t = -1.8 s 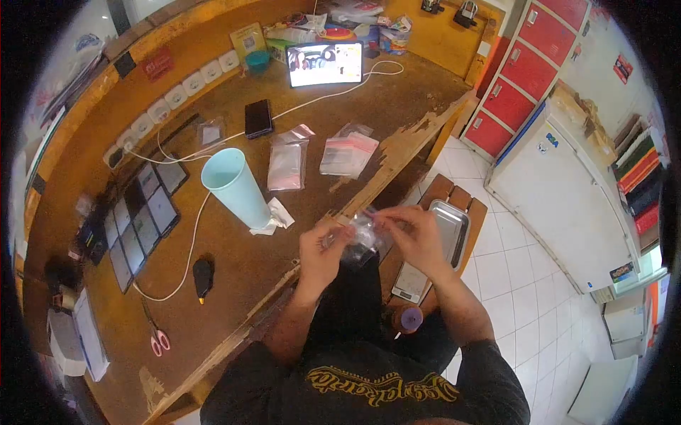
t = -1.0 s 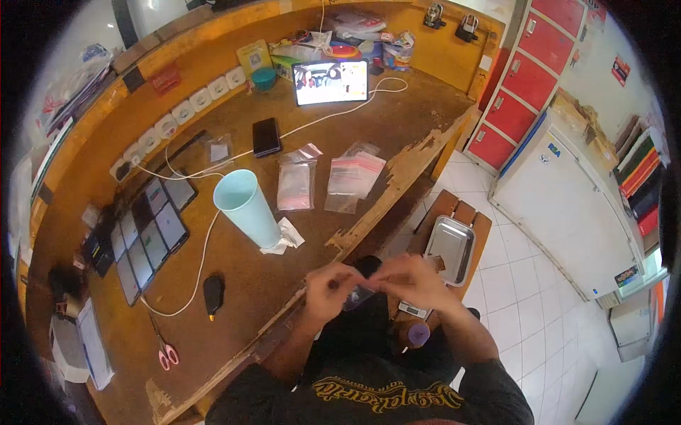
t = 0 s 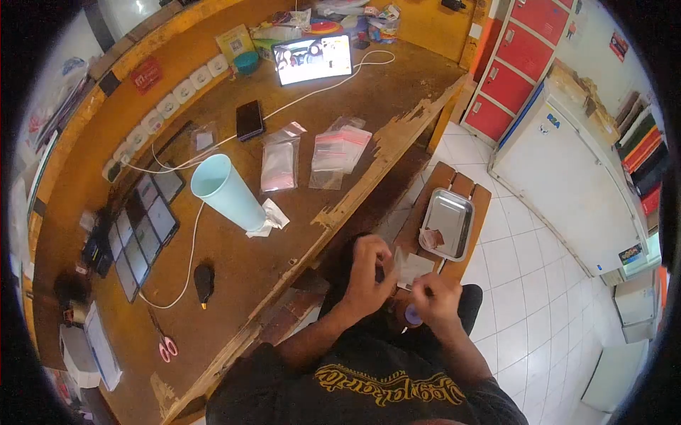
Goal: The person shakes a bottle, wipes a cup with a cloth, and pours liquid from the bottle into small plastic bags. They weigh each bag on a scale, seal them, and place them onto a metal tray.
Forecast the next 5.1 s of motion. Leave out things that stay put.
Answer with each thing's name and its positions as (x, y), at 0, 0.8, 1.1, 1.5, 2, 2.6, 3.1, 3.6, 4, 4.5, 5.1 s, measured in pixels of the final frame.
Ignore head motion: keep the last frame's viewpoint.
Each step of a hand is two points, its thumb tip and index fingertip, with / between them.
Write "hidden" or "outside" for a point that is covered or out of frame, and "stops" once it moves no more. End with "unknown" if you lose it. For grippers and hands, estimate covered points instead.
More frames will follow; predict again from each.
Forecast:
squeeze bottle with purple cap: (410, 314) (410, 314) (410, 314) (413, 315) (419, 293) (427, 317) (425, 314) (420, 312) (411, 312) stops
small clear zip bag: (402, 270) (394, 294) (383, 291) (369, 281) (372, 283) (389, 304) (386, 301) (377, 295) (376, 282) (406, 296) (408, 294)
left hand: (396, 262)/(390, 254) (374, 276)/(386, 274) (402, 309)/(401, 277) (378, 287)/(378, 263) (385, 301)/(384, 271) (396, 320)/(400, 296) (394, 316)/(398, 294) (390, 308)/(391, 291) (372, 277)/(384, 262) (407, 292)/(409, 291) (407, 293)/(407, 289)
right hand: (415, 281)/(419, 286) (418, 309)/(419, 299) (405, 311)/(410, 298) (402, 330)/(427, 307) (413, 308)/(425, 270) (442, 339)/(422, 297) (438, 334)/(419, 297) (428, 338)/(411, 293) (402, 322)/(418, 294) (420, 300)/(419, 292) (411, 294)/(415, 291)

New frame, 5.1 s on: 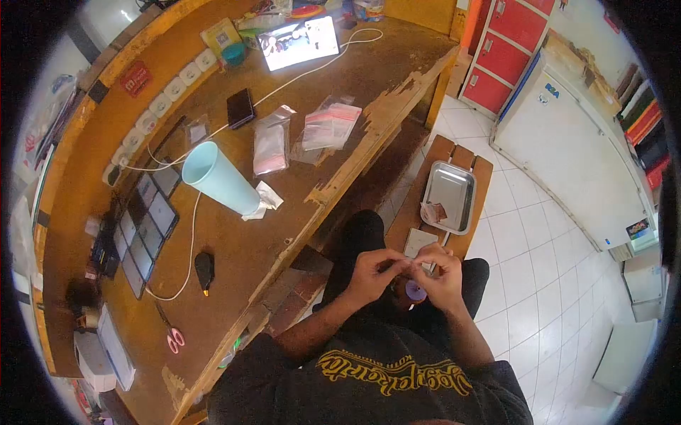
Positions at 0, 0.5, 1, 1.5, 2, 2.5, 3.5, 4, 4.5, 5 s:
small clear zip bag: (410, 269) (394, 254) (437, 206) (433, 209) (428, 211) stops
small clear zip bag: (310, 147) (310, 147) (310, 147) (310, 147) (304, 147) (366, 237) (396, 260) (397, 246) (396, 268) (387, 266)
left hand: (406, 267)/(406, 262) (380, 242)/(379, 243) (373, 238)/(375, 229) (375, 248)/(378, 242) (328, 244)/(309, 224) (375, 251)/(369, 245) (386, 270)/(383, 272) (388, 252)/(382, 243) (409, 285)/(406, 246) (392, 264)/(381, 237)
right hand: (410, 268)/(414, 264) (408, 263)/(407, 256) (439, 205)/(442, 202) (371, 132)/(373, 128) (315, 163)/(309, 153) (392, 255)/(385, 243) (393, 279)/(394, 274) (404, 263)/(414, 268) (396, 271)/(399, 265) (409, 276)/(411, 267)

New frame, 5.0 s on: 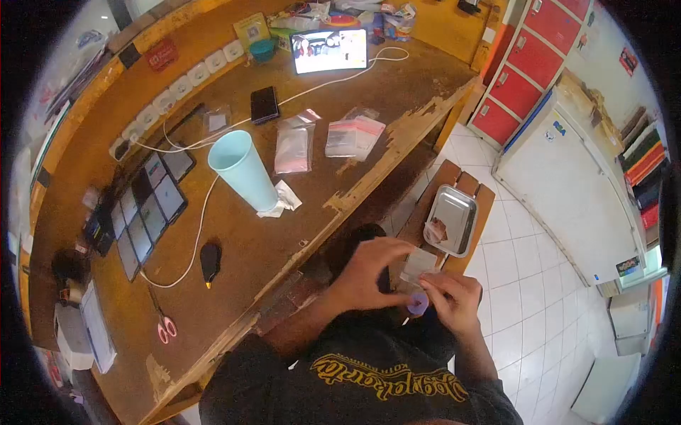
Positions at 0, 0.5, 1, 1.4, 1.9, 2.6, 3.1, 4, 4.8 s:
squeeze bottle with purple cap: (415, 304) (415, 304) (418, 277) (439, 284) (438, 290) (434, 291) (416, 301) stops
small clear zip bag: (402, 276) (382, 265) (380, 260) (389, 270) (397, 280) (393, 282) (394, 272) (417, 283) (412, 273)
left hand: (408, 274)/(402, 248) (384, 271)/(394, 250) (383, 268)/(395, 245) (402, 282)/(401, 261) (405, 290)/(405, 271) (402, 295)/(407, 274) (396, 266)/(403, 267) (410, 275)/(411, 271) (399, 259)/(402, 261)
right hand: (423, 287)/(425, 278) (407, 323)/(437, 298) (402, 292)/(430, 263) (443, 308)/(429, 258) (453, 311)/(424, 272) (442, 317)/(419, 271) (403, 315)/(423, 282) (427, 285)/(430, 280) (419, 277)/(422, 272)

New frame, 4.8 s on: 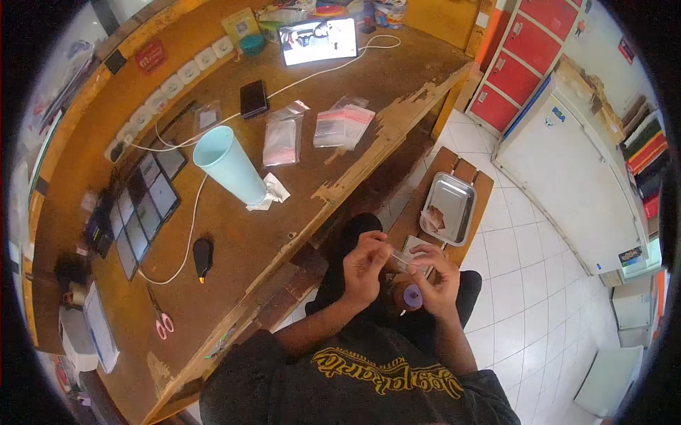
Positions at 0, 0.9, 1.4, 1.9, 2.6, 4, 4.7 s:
small clear zip bag: (400, 265) (433, 218) stops
small clear zip bag: hidden hidden (331, 127) (324, 171) (370, 247) (393, 271) (390, 259)
left hand: (387, 250)/(390, 251) (369, 244)/(374, 238) (371, 249)/(377, 245) (297, 191)/(296, 177) (381, 251)/(371, 241) (407, 282)/(404, 253) (398, 277)/(403, 251)
right hand: (409, 268)/(412, 262) (434, 217)/(436, 212) (340, 121)/(343, 116) (351, 183)/(346, 182) (395, 254)/(396, 248) (397, 278)/(400, 269) (435, 302)/(458, 279)

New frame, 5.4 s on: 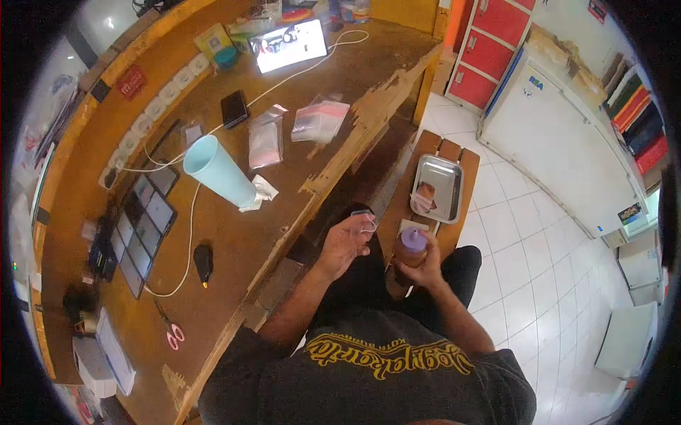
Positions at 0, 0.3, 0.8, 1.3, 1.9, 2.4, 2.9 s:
squeeze bottle with purple cap: (412, 248) (429, 240) (425, 254) (422, 252) (417, 254) (415, 276) (422, 272)
small clear zip bag: (364, 226) (371, 235) (378, 249) (376, 249) (373, 243) (374, 232) (360, 215)
left hand: (362, 234)/(372, 217) (379, 250)/(376, 221) (390, 264)/(391, 236) (388, 261)/(390, 237) (369, 242)/(377, 232) (379, 227)/(381, 220) (361, 217)/(360, 211)
right hand: (399, 262)/(419, 232) (431, 265)/(423, 204) (448, 274)/(409, 236) (448, 270)/(408, 235) (419, 284)/(412, 233) (400, 287)/(426, 260) (409, 281)/(427, 257)

